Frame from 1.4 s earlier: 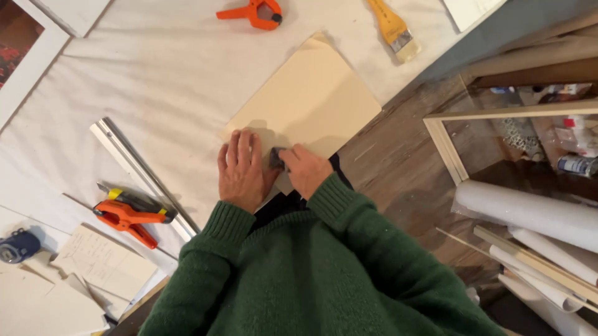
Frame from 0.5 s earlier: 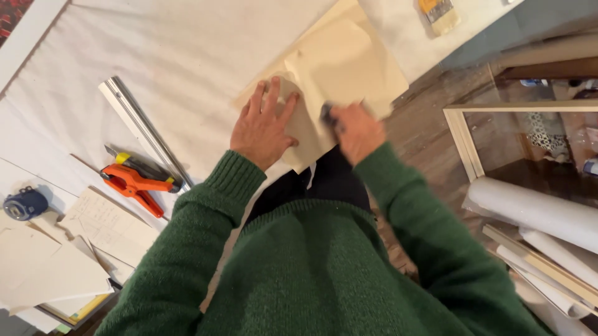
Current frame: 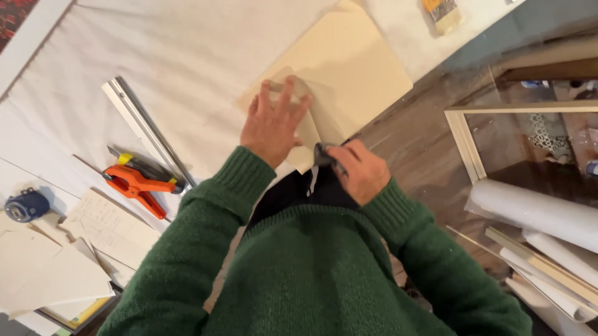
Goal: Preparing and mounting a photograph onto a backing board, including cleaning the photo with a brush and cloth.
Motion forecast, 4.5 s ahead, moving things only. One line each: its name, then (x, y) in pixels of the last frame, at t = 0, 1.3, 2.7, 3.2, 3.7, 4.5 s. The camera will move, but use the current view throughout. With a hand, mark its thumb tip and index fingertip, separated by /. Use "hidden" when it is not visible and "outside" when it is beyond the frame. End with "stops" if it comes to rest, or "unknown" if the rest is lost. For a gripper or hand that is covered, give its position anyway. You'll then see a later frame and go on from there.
cream paper sheet: (327, 82) (327, 82) (320, 99) (169, 73) (160, 51) (160, 51)
gray cloth: (323, 156) (352, 120) (190, 190) stops
mounted portrait photo of a child: hidden hidden hidden (329, 100) (318, 92) outside
left hand: (302, 140)/(308, 87) (325, 153)/(299, 102) (303, 167)/(298, 161) (186, 147)/(181, 143) (264, 145)/(263, 141) (395, 43)/(389, 7)
right hand: (336, 162)/(329, 145) (359, 124)/(357, 103) (409, 94)/(408, 84) (396, 44)/(391, 41) (386, 54)/(380, 53) outside

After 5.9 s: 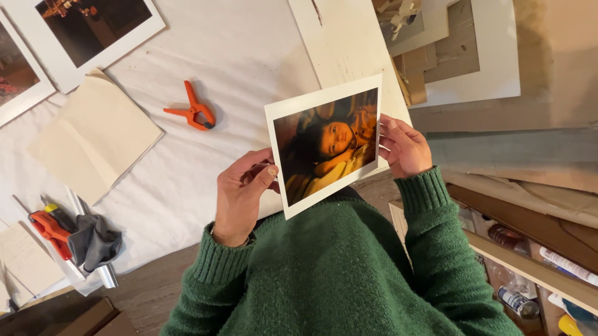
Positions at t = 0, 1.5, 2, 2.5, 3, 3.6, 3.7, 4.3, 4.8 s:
mounted portrait photo of a child: (326, 145) (256, 211) (249, 228) (251, 219) (232, 226) (221, 217) (220, 216) (225, 217) (246, 238)
left hand: (273, 168)/(276, 150) (198, 243)/(202, 229) (194, 263)/(198, 250) (175, 255)/(179, 247) (142, 247)/(142, 244) (148, 230)/(150, 226) (150, 229)/(151, 225) (166, 239)/(168, 228) (200, 278)/(202, 264)
right hand: (394, 122)/(377, 117) (325, 179)/(316, 172) (316, 189)/(307, 181) (323, 196)/(322, 184) (306, 212)/(308, 191) (294, 219)/(299, 191) (292, 219)/(298, 191) (314, 194)/(308, 178) (310, 194)/(302, 181)

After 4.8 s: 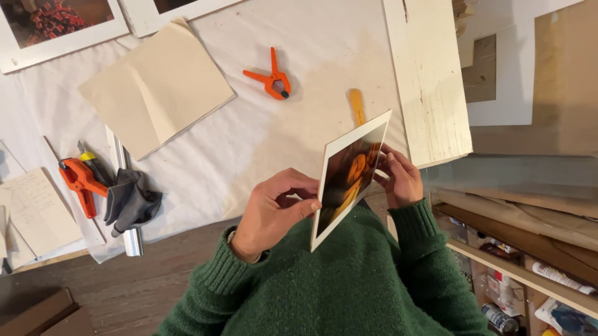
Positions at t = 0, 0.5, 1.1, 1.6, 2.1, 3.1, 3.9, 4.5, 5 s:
mounted portrait photo of a child: (350, 177) (358, 182) (385, 179) (438, 152) (447, 141) (414, 146) (370, 168) (259, 173) (236, 174)
left hand: (315, 204)/(319, 190) (312, 199)/(317, 187) (347, 182)/(354, 170) (398, 152)/(403, 139) (399, 141)/(403, 129) (360, 153)/(363, 140) (321, 182)/(324, 169) (216, 192)/(216, 181) (145, 147)/(125, 143)
right hand: (392, 156)/(380, 144) (403, 167)/(395, 157) (423, 176)/(416, 167) (464, 157)/(454, 146) (471, 146)/(460, 134) (452, 145)/(440, 134) (415, 153)/(405, 143) (320, 160)/(315, 151) (228, 84)/(235, 64)

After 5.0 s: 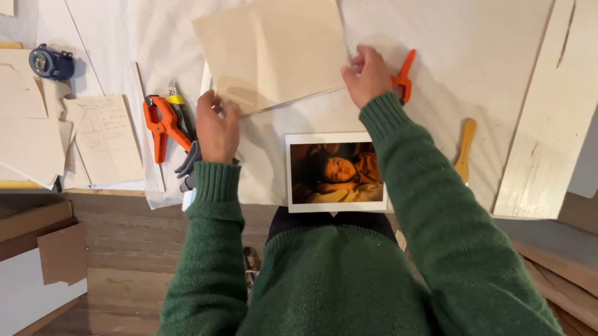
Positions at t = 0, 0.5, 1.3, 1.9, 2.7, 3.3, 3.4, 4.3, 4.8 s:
cream paper sheet: (271, 51) (310, 108) (334, 166) (346, 163) stops
gray cloth: (189, 164) (189, 164) (189, 164) (211, 153) (260, 189) (306, 180) (314, 193) (374, 155) (343, 146)
left hand: (235, 105)/(213, 92) (250, 142)/(235, 119) (279, 198)/(269, 175) (205, 157)/(179, 140) (229, 172)/(228, 165) (286, 194)/(288, 172) (298, 200)/(300, 175) (344, 193)/(338, 159) (347, 190)/(336, 154)
right hand: (346, 68)/(362, 48) (362, 136)/(366, 125) (388, 188)/(396, 186) (397, 186)/(400, 188) (313, 197)/(316, 157) (316, 187)/(311, 173) (321, 189)/(315, 176) (371, 151)/(374, 132) (349, 152)/(337, 135)

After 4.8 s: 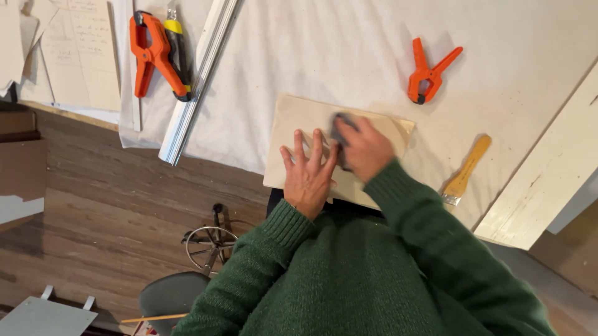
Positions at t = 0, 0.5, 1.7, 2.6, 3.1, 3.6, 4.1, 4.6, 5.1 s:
cream paper sheet: (335, 157) (335, 157) (335, 157) (335, 157) (335, 157) (335, 157) (338, 160) (314, 183) (329, 190)
gray cloth: (342, 135) (347, 131) (347, 133) (297, 108) (368, 132) (458, 151) (479, 170) stops
mounted portrait photo of a child: hidden hidden hidden hidden hidden hidden hidden (343, 144) (353, 155)
left hand: (334, 183)/(334, 142) (331, 181)/(327, 137) (329, 179)/(330, 143) (334, 181)/(326, 144) (338, 186)/(331, 138) (335, 184)/(326, 136) (296, 131)/(285, 87) (269, 140)/(272, 139) (277, 152)/(277, 153)
right hand: (348, 144)/(341, 123) (354, 136)/(343, 118) (350, 137)/(339, 120) (309, 118)/(301, 100) (385, 134)/(376, 122) (465, 158)/(465, 140) (397, 150)/(427, 133) (401, 171)/(404, 162) (419, 171)/(409, 166)

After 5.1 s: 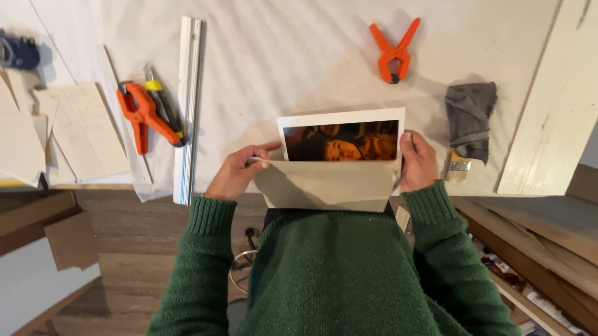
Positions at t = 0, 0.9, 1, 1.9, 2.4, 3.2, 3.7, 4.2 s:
cream paper sheet: (327, 184) (304, 151) (305, 151) (307, 150) (311, 151) (313, 150) (306, 152) (306, 152)
mounted portrait photo of a child: (342, 143) (538, 171) (536, 169) (535, 172) (531, 171) (527, 180) (541, 175) (423, 168)
left hand: (266, 165)/(267, 167) (278, 139)/(262, 121) (281, 140)/(262, 120) (285, 140)/(263, 117) (287, 139)/(265, 118) (287, 137)/(266, 116) (302, 140)/(285, 125) (355, 176)/(365, 154)
right hand: (410, 135)/(399, 135) outside outside outside outside outside/(595, 152) outside (506, 145)/(482, 145)

